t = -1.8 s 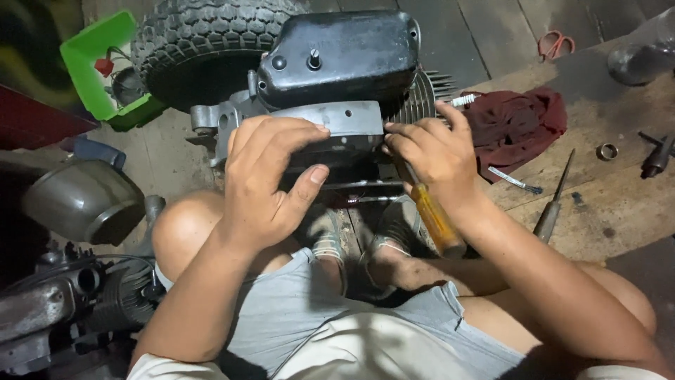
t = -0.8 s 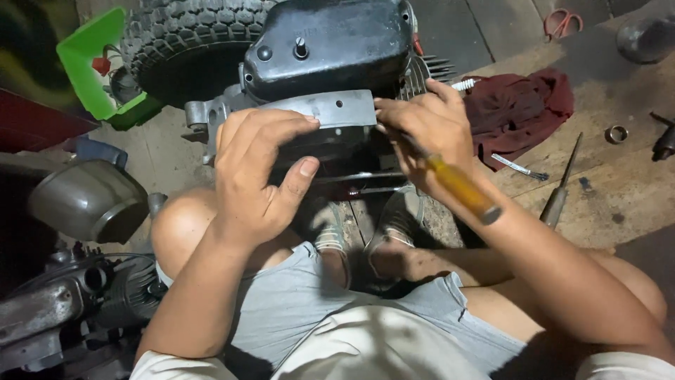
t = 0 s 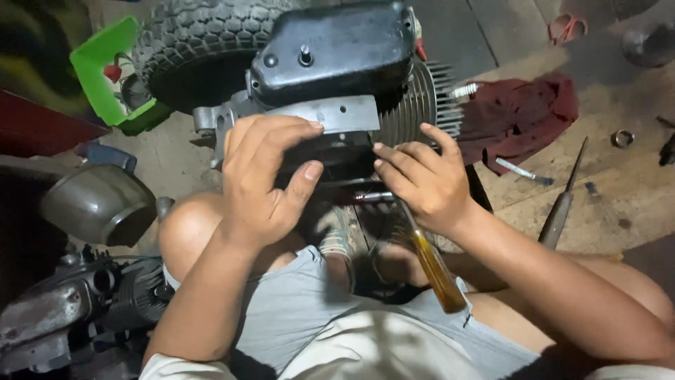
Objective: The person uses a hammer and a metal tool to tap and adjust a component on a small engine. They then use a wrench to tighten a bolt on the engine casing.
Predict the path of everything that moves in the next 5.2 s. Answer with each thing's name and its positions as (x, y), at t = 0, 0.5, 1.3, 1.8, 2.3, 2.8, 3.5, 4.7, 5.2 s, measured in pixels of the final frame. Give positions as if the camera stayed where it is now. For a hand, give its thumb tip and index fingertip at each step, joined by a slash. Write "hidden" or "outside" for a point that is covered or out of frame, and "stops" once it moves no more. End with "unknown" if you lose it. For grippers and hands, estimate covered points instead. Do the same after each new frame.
yellow-handled screwdriver: (423, 247) (390, 253) (404, 209) (414, 218) (403, 215) (394, 203) (395, 195) (409, 193) (420, 219)
left hand: (318, 165)/(320, 131) (319, 167)/(319, 133) (333, 176)/(325, 148) (421, 236)/(427, 218) (371, 158)/(361, 119) (365, 128)/(365, 112) (364, 133)/(362, 116) (358, 132)/(359, 114) (358, 134)/(357, 118)
right hand: (377, 176)/(375, 166) (365, 181)/(365, 178) (390, 129)/(386, 130) (375, 148)/(379, 123) (388, 223)/(389, 205) (379, 211)/(387, 194) (382, 191)/(390, 187) (391, 195)/(408, 194) (403, 213)/(417, 220)

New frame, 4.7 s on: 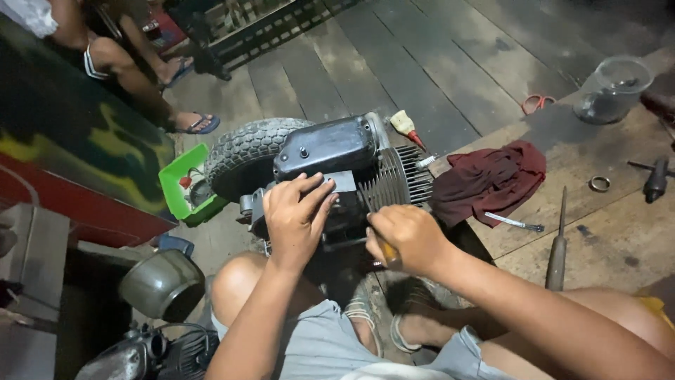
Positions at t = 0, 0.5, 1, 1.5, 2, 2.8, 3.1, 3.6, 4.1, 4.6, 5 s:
yellow-handled screwdriver: (380, 233) (383, 247) (380, 247) (391, 195) (409, 169) (404, 170) (412, 183) (419, 176) (410, 213) (408, 226) (406, 231)
left hand: (334, 193)/(332, 182) (334, 194)/(332, 185) (333, 195)/(330, 188) (307, 206)/(320, 189) (304, 205)/(323, 188) (320, 201)/(320, 190) (320, 199)/(314, 185) (326, 196)/(320, 189) stops
right hand: (367, 235)/(379, 234) (369, 243)/(383, 250) (366, 259)/(377, 249) (351, 185)/(369, 192) (363, 191)/(362, 175) (371, 191)/(371, 183) (368, 191)/(371, 186) (362, 185)/(363, 182) (364, 199)/(366, 198) (364, 205)/(370, 198) (368, 203)/(368, 197)

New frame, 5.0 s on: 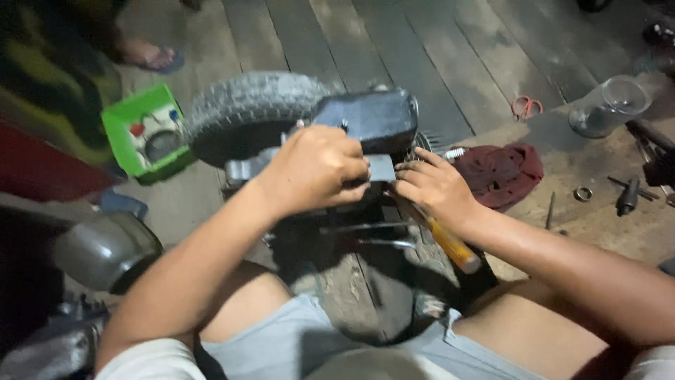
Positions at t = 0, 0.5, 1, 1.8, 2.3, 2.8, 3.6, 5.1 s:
yellow-handled screwdriver: (437, 229) (449, 256) (386, 284) (370, 298) (374, 296) (390, 291) (423, 294) (447, 217)
right hand: (398, 194)/(395, 185) (394, 211)/(390, 205) (365, 225)/(370, 217) (360, 238)/(361, 233) (364, 235)/(364, 230) (372, 230)/(370, 226) (383, 236)/(385, 232) (401, 203)/(402, 210)

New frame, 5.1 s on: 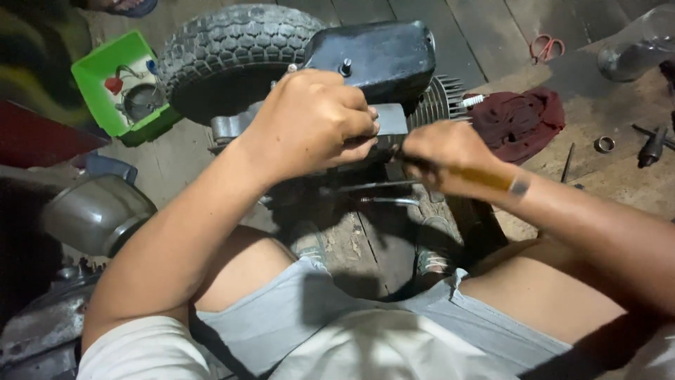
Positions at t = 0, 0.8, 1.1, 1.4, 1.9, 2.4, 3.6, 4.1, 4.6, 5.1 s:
yellow-handled screwdriver: (464, 173) (459, 116) (539, 53) (599, 80) (527, 113) (454, 193) hidden hidden hidden hidden
red-handled wire brush: (380, 201) (380, 201) (380, 201) (380, 201) (380, 201) (380, 201) (369, 196) (368, 202) (384, 243) (368, 162)
left hand: (377, 129)/(365, 129) (377, 133)/(365, 129) (381, 142)/(371, 125) (385, 142)/(379, 129) (386, 141)/(372, 131) (377, 132)/(360, 130) (371, 135)/(360, 119) (369, 127)/(372, 112) (366, 124)/(364, 115) (373, 127)/(369, 117)
right hand: (411, 159)/(412, 166) (403, 144)/(403, 133) (450, 106)/(461, 93) (580, 127)/(589, 123) (514, 173)/(516, 167) (445, 214)/(447, 204) (375, 208)/(374, 204) (383, 222)/(380, 211) (393, 238)/(396, 228) (439, 206)/(410, 217)

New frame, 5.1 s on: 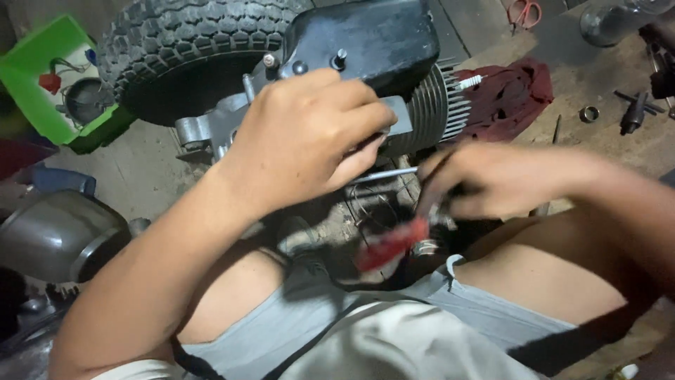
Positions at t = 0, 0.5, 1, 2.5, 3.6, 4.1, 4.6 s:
red-handled wire brush: (422, 225) (579, 85) (601, 141) (446, 157) (441, 156) (443, 172) (433, 174)
left hand: (380, 135)/(376, 124) (446, 132)/(449, 50) (447, 105)/(464, 110) (414, 143)/(402, 127) (433, 148)/(432, 134) (448, 174)/(456, 155) (425, 160)/(432, 143)
right hand: (451, 211)/(420, 225) (586, 112)/(546, 92) outside/(556, 99) (438, 172)/(437, 201) (431, 163)/(424, 193) (431, 183)/(433, 210) (426, 186)/(415, 212)

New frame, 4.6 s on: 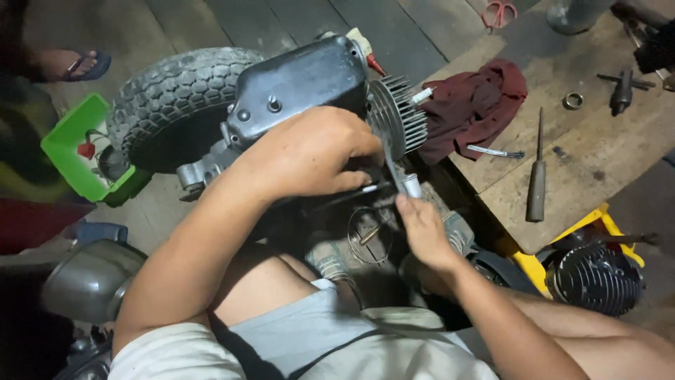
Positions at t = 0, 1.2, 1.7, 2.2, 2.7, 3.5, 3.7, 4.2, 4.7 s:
red-handled wire brush: (400, 187) (397, 187) (393, 182) (397, 187) (398, 174) (437, 208) (411, 149) (406, 156) (405, 167)
left hand: (366, 178)/(370, 162) (364, 178)/(366, 164) (372, 182)/(374, 167) (369, 183)/(372, 171) (373, 190)/(379, 174) (372, 190)/(378, 177) (372, 183)/(379, 172) (369, 184)/(372, 170) (368, 184)/(373, 171)
right hand: (403, 198)/(400, 224) (407, 199)/(391, 213) (399, 195)/(387, 212) (404, 195)/(390, 219) (391, 184)/(400, 192) (439, 219)/(439, 206) (412, 189)/(416, 143) (405, 193)/(407, 145) (403, 212)/(408, 169)

